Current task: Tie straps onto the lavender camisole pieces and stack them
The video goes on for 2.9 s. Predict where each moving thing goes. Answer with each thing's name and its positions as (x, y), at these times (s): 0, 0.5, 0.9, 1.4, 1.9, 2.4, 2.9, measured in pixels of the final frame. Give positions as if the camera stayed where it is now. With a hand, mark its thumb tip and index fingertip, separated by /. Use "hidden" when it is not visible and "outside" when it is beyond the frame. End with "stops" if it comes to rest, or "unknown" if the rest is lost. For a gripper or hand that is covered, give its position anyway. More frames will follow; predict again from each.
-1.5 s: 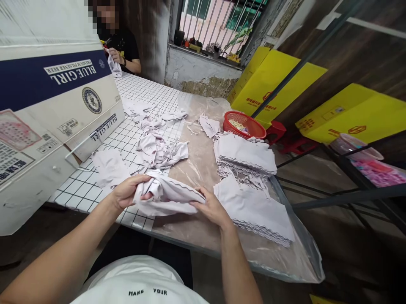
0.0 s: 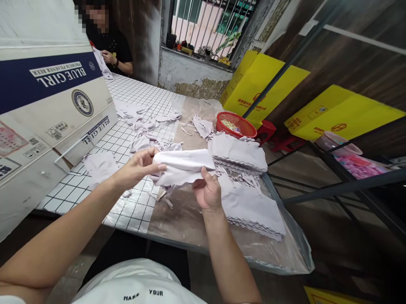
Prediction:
lavender camisole with straps: (183, 167) (185, 169) (166, 176) (173, 172) (167, 162) (166, 159) (191, 171)
left hand: (168, 169)/(162, 162) (181, 175)/(172, 188) (161, 155)/(165, 155) (171, 158)/(168, 144) (161, 115)/(154, 110) (183, 140)/(182, 137) (168, 176)/(168, 179)
right hand: (200, 167)/(198, 169) (165, 181)/(167, 177) (158, 202)/(155, 195) (191, 159)/(190, 165) (189, 208)/(188, 204) (196, 162)/(196, 156) (200, 147)/(194, 147)

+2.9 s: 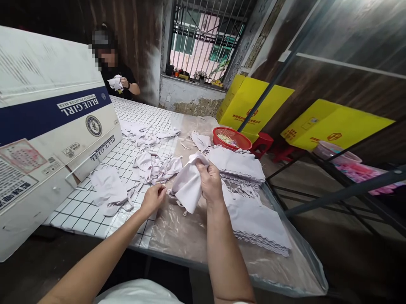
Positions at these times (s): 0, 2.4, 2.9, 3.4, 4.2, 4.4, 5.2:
lavender camisole with straps: (188, 183) hidden hidden (173, 208) (168, 209) (165, 210) (148, 214)
left hand: (168, 189)/(167, 192) (179, 197)/(164, 202) unknown

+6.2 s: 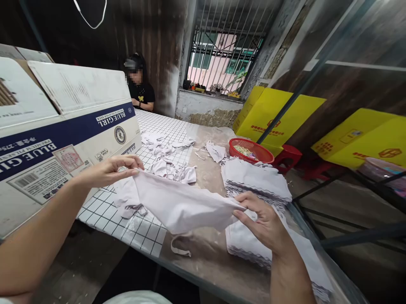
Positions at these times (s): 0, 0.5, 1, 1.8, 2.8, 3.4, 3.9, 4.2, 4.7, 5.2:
lavender camisole with straps: (185, 205) (181, 213) (184, 210) (186, 192) (184, 187) (182, 207) (179, 218) (167, 195) (173, 169) (160, 183)
left hand: (136, 175)/(137, 181) (192, 182)/(183, 190) (190, 188)/(184, 196) (189, 178)/(184, 180) (180, 162)/(174, 171) (194, 187)/(183, 191) (175, 162)/(168, 160) (165, 145)/(160, 152) (114, 118)/(116, 123) (172, 145)/(166, 151)
right hand: (232, 208)/(232, 213) (170, 247)/(168, 248) (202, 209)/(198, 206) (195, 196)/(179, 194) (200, 217)/(204, 215) (207, 200)/(204, 205) (187, 182)/(185, 176) (183, 199)/(173, 194) (224, 178)/(227, 184) (194, 178)/(186, 187)

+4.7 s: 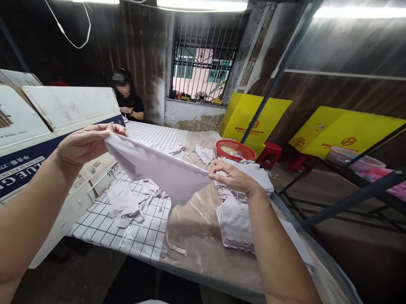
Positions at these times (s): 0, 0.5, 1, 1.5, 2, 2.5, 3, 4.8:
lavender camisole with straps: (164, 171) (153, 186) (164, 186) (168, 190) (178, 185) (182, 183) (175, 183) hidden
left hand: (109, 132)/(111, 136) (162, 151)/(157, 157) (164, 164)/(162, 168) (162, 170)/(157, 176) (178, 162)/(175, 150) (175, 159)/(171, 154) (173, 192)/(175, 190) unknown
right hand: (208, 175)/(212, 180) (184, 178)/(178, 187) (173, 175)/(164, 171) (184, 179)/(186, 167) (191, 166)/(189, 160) (189, 159)/(190, 161) (189, 149)/(190, 154) (223, 202)/(234, 209)

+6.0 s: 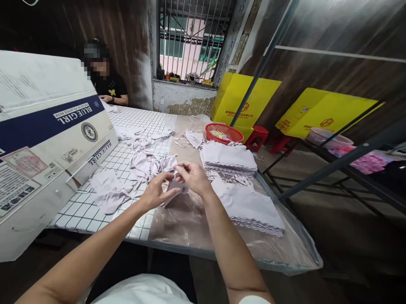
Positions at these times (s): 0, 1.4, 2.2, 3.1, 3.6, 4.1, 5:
lavender camisole with straps: (174, 186) (148, 211) (170, 222) (157, 206) (169, 210) (164, 233) (160, 211)
left hand: (175, 186)/(173, 181) (134, 219)/(132, 217) (163, 237)/(171, 230) (128, 205)/(125, 205) (139, 210)/(135, 207) (134, 210)/(124, 209) (129, 212)/(125, 215)
right hand: (174, 166)/(173, 169) (160, 203)/(164, 205) (207, 194)/(212, 191) (187, 213)/(190, 214) (201, 220)/(203, 226) (211, 228)/(212, 225) (195, 224)/(193, 221)

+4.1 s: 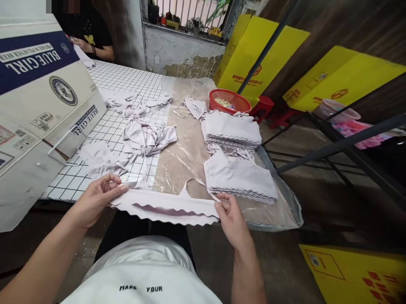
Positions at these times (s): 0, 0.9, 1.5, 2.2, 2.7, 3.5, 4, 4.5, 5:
lavender camisole with straps: (166, 206) (160, 184) (162, 186) (160, 186) (159, 184) (157, 183) (159, 185) stops
left hand: (132, 185)/(121, 184) (128, 185)/(124, 188) (182, 178)/(186, 171) (189, 176)/(191, 166) (188, 176)/(190, 168) (186, 174)/(190, 167) (177, 175)/(176, 171) (177, 176)/(175, 176) (178, 176)/(175, 177)
right hand: (213, 200)/(214, 196) (196, 195)/(194, 193) (186, 156)/(188, 158) (180, 148)/(182, 147) (197, 173)/(193, 171) (196, 192)/(196, 200) (183, 164)/(182, 166) (179, 172)/(180, 173) (180, 172)/(181, 174)

